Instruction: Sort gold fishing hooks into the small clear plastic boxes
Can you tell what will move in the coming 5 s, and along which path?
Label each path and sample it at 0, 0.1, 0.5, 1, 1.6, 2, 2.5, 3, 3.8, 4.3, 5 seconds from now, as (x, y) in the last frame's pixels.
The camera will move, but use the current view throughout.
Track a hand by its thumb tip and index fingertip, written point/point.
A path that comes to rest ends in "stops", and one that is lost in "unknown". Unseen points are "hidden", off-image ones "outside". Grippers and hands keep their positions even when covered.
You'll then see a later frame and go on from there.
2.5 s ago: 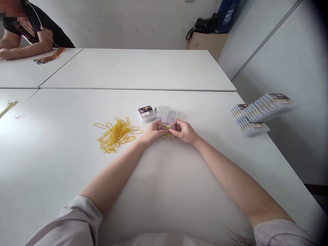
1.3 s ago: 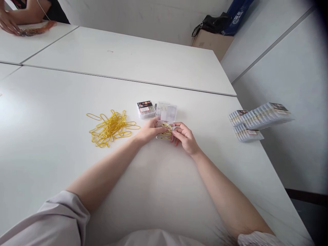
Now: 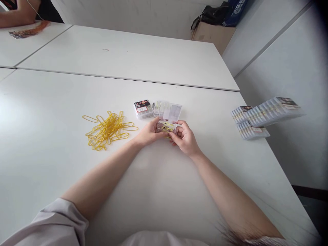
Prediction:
left hand: (172, 134)/(170, 122) (172, 135)/(170, 122) (171, 135)/(170, 123) (171, 134)/(170, 123) (170, 134)/(169, 123) (170, 136)/(169, 122) (172, 135)/(170, 121) (170, 143)/(170, 117) (173, 142)/(170, 118) (171, 137)/(168, 118) (171, 139)/(169, 119)

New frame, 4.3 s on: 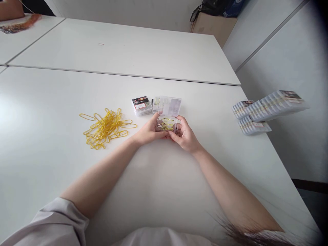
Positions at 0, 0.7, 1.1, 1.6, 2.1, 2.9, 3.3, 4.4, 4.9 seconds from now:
left hand: (171, 134)/(167, 115) (170, 136)/(168, 115) (170, 136)/(170, 117) (173, 132)/(170, 118) (172, 130)/(170, 118) (171, 131)/(170, 118) (171, 131)/(170, 118) (171, 133)/(169, 119) (173, 132)/(172, 126)

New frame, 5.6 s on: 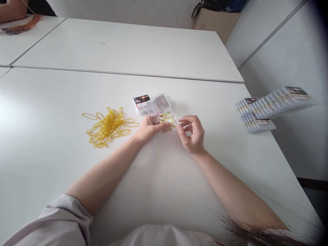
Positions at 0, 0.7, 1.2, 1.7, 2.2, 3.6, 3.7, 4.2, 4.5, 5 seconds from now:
small clear plastic box of gold fishing hooks with hinged lid: (164, 120) (163, 117) (166, 121) (168, 124) (169, 125) (171, 126) stops
left hand: (172, 124)/(168, 124) (167, 121)/(166, 117) (172, 127)/(170, 124) (175, 132)/(173, 126) (169, 126)/(172, 119) (174, 135)/(172, 123) (175, 136)/(173, 125) (176, 134)/(175, 123) (176, 135)/(175, 122) (173, 133)/(174, 119)
right hand: (178, 126)/(181, 122) (176, 128)/(179, 124) (180, 124)/(178, 123) (173, 128)/(175, 121) (171, 130)/(174, 119) (171, 132)/(174, 119) (173, 130)/(174, 119) (175, 128)/(174, 121) (171, 133)/(172, 120) (171, 133)/(171, 120)

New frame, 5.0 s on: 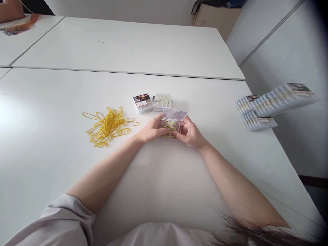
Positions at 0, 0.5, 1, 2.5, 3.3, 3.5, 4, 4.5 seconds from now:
left hand: (173, 131)/(175, 117) (172, 132)/(175, 118) (174, 136)/(176, 119) (176, 138)/(175, 122) stops
right hand: (171, 132)/(171, 118) (171, 132)/(171, 118) (169, 134)/(172, 119) (173, 129)/(166, 123) (172, 133)/(170, 119) (172, 134)/(170, 120) (174, 129)/(170, 124) (173, 128)/(168, 128)

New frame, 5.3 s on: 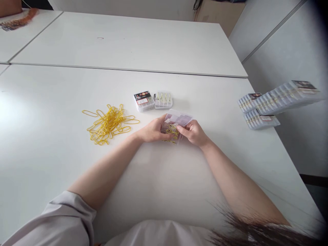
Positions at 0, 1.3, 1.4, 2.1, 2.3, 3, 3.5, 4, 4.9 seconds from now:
small clear plastic box of gold fishing hooks with hinged lid: (173, 128) (174, 129) (174, 129) (173, 126) (164, 117) (166, 116) (170, 118) (173, 117) (174, 118)
left hand: (176, 139)/(176, 125) (175, 141)/(177, 126) (175, 141)/(177, 126) (174, 133)/(177, 119) (166, 121)/(168, 113) (168, 117)/(168, 110) (169, 121)/(171, 110) (173, 129)/(172, 104) (174, 130)/(173, 106)
right hand: (174, 126)/(168, 123) (174, 127)/(168, 123) (174, 127)/(168, 122) (182, 122)/(172, 118) (182, 122)/(173, 118) (175, 126)/(174, 130) (185, 115)/(184, 125) (189, 112)/(185, 122) (184, 115)/(185, 124)

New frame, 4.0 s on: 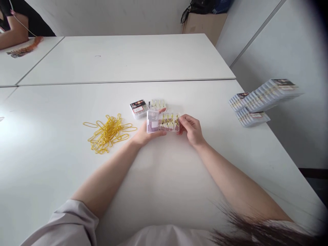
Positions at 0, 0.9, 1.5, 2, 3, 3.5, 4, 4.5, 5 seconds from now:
left hand: (167, 133)/(165, 110) (168, 134)/(166, 112) (155, 119)/(167, 118) (156, 118)/(167, 117) (166, 123)/(165, 118) (166, 123)/(165, 118) (167, 124)/(167, 118) (164, 121)/(166, 117) (166, 123)/(166, 114)
right hand: (180, 117)/(179, 125) (176, 119)/(179, 127) (177, 118)/(179, 127) (177, 119)/(177, 126) (175, 119)/(178, 122) (173, 120)/(175, 121) (174, 122)/(176, 124) (173, 123)/(173, 122) (167, 132)/(173, 112)

